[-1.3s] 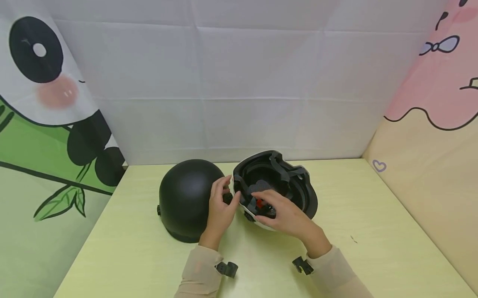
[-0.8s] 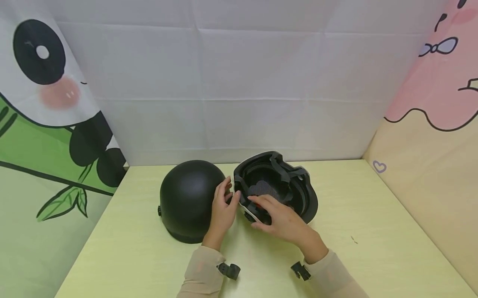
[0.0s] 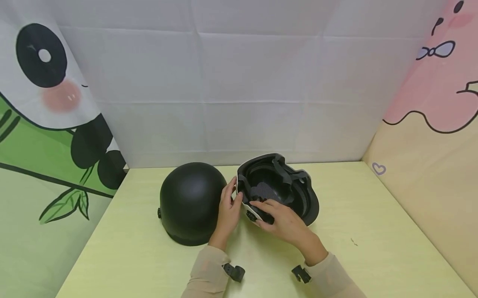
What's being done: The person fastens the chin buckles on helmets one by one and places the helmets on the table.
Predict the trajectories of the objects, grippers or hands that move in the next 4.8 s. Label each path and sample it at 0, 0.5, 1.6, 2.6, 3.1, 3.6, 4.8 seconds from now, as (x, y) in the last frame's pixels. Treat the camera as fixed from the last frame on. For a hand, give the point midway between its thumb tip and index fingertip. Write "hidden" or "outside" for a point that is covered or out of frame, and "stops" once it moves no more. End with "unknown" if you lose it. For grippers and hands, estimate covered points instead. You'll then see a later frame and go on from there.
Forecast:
left hand: (232, 184) (238, 177) (250, 167) (256, 164) (251, 168) (244, 175) (236, 189)
right hand: (247, 212) (252, 207) (262, 198) (270, 195) (273, 192) (276, 191) (277, 194)

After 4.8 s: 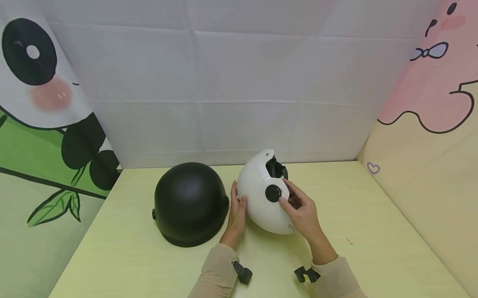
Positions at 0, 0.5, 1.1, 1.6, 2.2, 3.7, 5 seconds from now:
white helmet: (268, 192) (269, 192) (272, 191) (273, 190) (277, 190) (282, 192) (283, 189)
left hand: (233, 186) (236, 186) (240, 184) (243, 181) (248, 175) (264, 169) (244, 181)
right hand: (274, 189) (277, 188) (266, 194) (268, 193) (274, 190) (293, 187) (297, 188)

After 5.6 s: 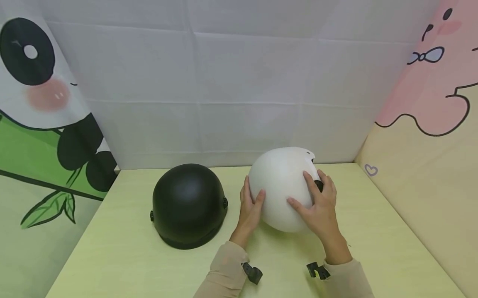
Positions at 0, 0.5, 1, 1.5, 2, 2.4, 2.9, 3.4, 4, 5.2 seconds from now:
white helmet: (285, 190) (287, 190) (292, 192) (294, 191) (293, 191) (294, 192) (298, 193) (298, 199) (299, 201) (303, 199)
left hand: (248, 182) (253, 180) (259, 180) (265, 180) (265, 181) (267, 181) (274, 186) (280, 188) unknown
right hand: (289, 185) (295, 183) (303, 181) (310, 181) (309, 180) (307, 179) (312, 180) (313, 183) (315, 183) unknown

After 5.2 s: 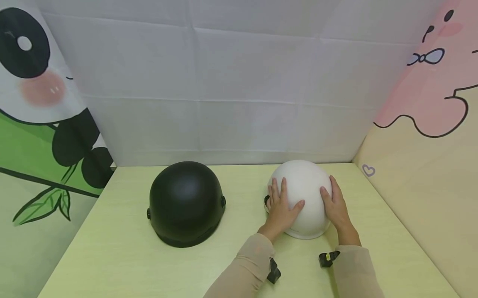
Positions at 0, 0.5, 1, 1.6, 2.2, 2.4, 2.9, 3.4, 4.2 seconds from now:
left hand: (286, 188) (277, 187) (264, 186) (248, 183) (223, 179) (212, 177) (199, 176) (185, 176) (163, 182)

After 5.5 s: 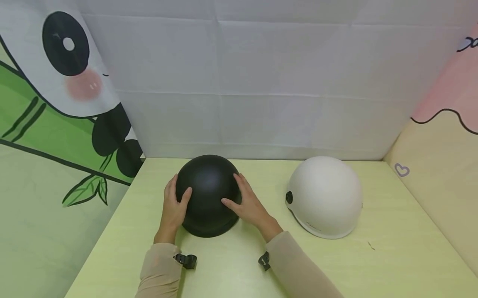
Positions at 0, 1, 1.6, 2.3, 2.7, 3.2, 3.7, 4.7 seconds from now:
black helmet: (209, 195) (210, 195) (213, 194) (213, 191) (215, 190) (219, 189) (222, 190) (226, 192)
left hand: (178, 181) (181, 178) (186, 173) (194, 168) (202, 165) unknown
right hand: (222, 186) (222, 187) (226, 185) (233, 183) (239, 184) (244, 185) (245, 180) (237, 170)

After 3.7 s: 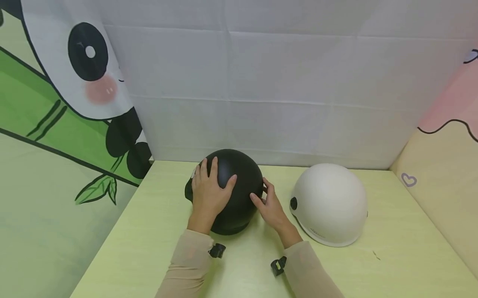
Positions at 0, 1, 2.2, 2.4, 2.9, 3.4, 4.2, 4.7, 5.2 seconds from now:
left hand: (218, 166) (236, 166) (212, 176) (207, 178) (195, 182) (192, 184) (192, 184) (195, 176) (201, 169)
right hand: (250, 184) (243, 174) (231, 177) (228, 177) (224, 176) stops

